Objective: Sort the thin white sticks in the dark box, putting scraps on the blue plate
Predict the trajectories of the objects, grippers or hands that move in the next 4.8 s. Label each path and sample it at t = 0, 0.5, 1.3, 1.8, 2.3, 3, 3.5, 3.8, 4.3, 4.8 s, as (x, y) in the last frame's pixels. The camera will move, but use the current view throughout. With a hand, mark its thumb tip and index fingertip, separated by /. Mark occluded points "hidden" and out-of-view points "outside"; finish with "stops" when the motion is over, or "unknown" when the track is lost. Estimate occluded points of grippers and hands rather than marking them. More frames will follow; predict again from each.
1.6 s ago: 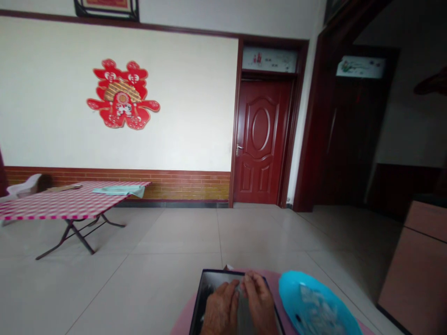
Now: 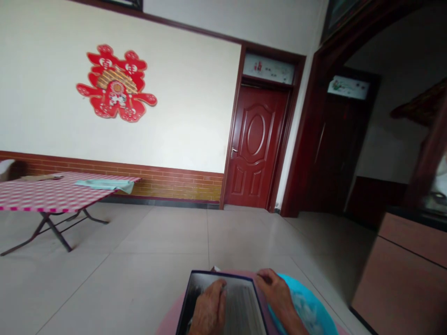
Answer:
left hand: (223, 291)/(227, 284) (221, 288)/(225, 278) (219, 291)/(225, 280) (217, 285)/(223, 275) (222, 287)/(228, 275) (224, 289)/(230, 280) (224, 291)/(230, 283) (224, 291)/(230, 285) (225, 293)/(230, 287) (224, 290)/(228, 282)
right hand: (257, 275)/(257, 278) (227, 280)/(224, 273) (226, 281)/(222, 275) (226, 282)/(223, 275) (230, 280)/(227, 280) (232, 279)/(230, 284) (230, 283)/(229, 288) stops

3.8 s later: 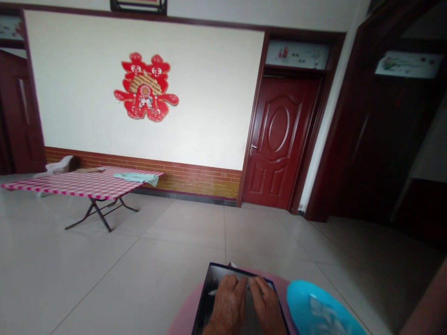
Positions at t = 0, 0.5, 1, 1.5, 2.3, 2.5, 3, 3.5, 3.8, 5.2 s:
thin translucent white stick: hidden hidden hidden (229, 275) (228, 284) (231, 285) (224, 283) hidden hidden hidden
left hand: (243, 289)/(248, 284) (243, 291)/(248, 286) (242, 287)/(246, 280) (233, 266)/(234, 279) (236, 281)/(237, 274) (239, 282)/(240, 274) (231, 283)/(233, 276) (232, 292)/(237, 279) (230, 293)/(238, 280) (231, 294)/(238, 282)

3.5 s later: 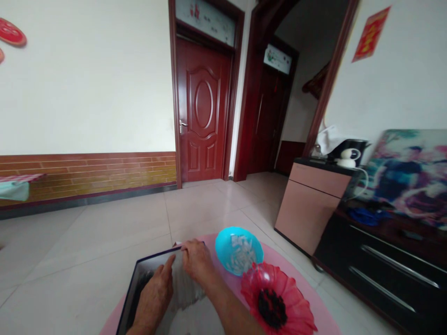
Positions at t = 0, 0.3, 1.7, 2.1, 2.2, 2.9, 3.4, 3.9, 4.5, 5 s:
small translucent cap: hidden hidden hidden (236, 242) (234, 239) (183, 256) (179, 257) (176, 260) (176, 253) (176, 252)
right hand: (188, 253)/(182, 251) (230, 244)/(225, 245) (246, 251)/(240, 250) (242, 249)/(237, 248) (238, 243)/(234, 243) (186, 247)/(183, 245) (182, 248)/(181, 248) (178, 251)/(177, 250) (177, 250)/(176, 248) (175, 248)/(171, 253)

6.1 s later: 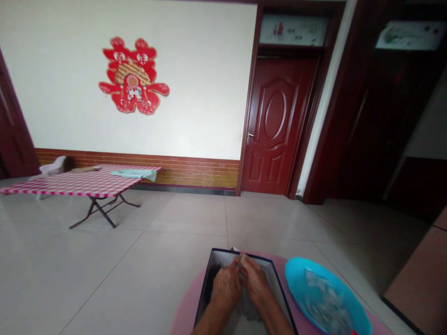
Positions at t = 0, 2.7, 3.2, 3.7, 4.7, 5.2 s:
left hand: (238, 267)/(241, 263) (243, 264)/(247, 276) unknown
right hand: (241, 256)/(238, 256) (241, 254)/(236, 255) (243, 252)/(237, 255) (253, 249)/(243, 251) (244, 253)/(242, 256) outside

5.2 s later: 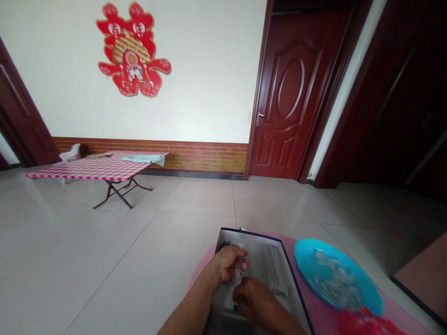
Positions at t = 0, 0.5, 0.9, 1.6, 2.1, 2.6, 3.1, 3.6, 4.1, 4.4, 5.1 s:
thin translucent white stick: (239, 273) (238, 269) (245, 257) (253, 254) (253, 253) (253, 253) (253, 252) (253, 254) (249, 255) (242, 248) (256, 288)
left hand: (247, 249)/(248, 256) (251, 252)/(250, 250) (245, 245)/(250, 246) (246, 243)/(246, 241) (245, 243)/(245, 240) (247, 243)/(245, 240) (245, 242)/(243, 238) (247, 244)/(244, 240) (247, 244)/(242, 234) (246, 245)/(236, 232) (252, 292)/(258, 291)
right hand: (245, 306)/(239, 315) (239, 304)/(235, 309) (250, 273)/(248, 274) (264, 259)/(263, 255) (266, 259)/(265, 256) (265, 259)/(263, 257) (263, 260)/(262, 255) (266, 256)/(262, 268) (258, 261)/(260, 278) (249, 264)/(245, 282) (268, 258)/(262, 261)

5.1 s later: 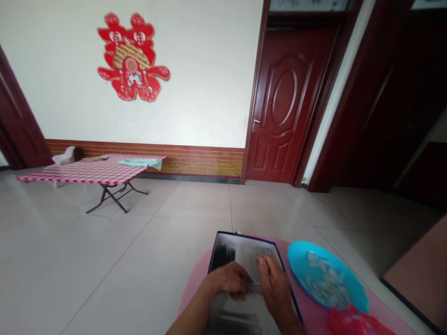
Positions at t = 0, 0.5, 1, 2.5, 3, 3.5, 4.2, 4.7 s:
left hand: (248, 292)/(253, 291) (233, 301)/(240, 306) (225, 310)/(232, 314) (226, 241)/(231, 239) (220, 236)/(223, 232) (220, 235)/(223, 231) (230, 240)/(234, 235) (228, 239)/(233, 236)
right hand: (262, 258)/(257, 261) (252, 263)/(248, 271) (248, 300)/(242, 305) (246, 305)/(240, 307) (237, 286)/(230, 285) (219, 276)/(211, 269) (244, 267)/(240, 264) (241, 272)/(240, 261)

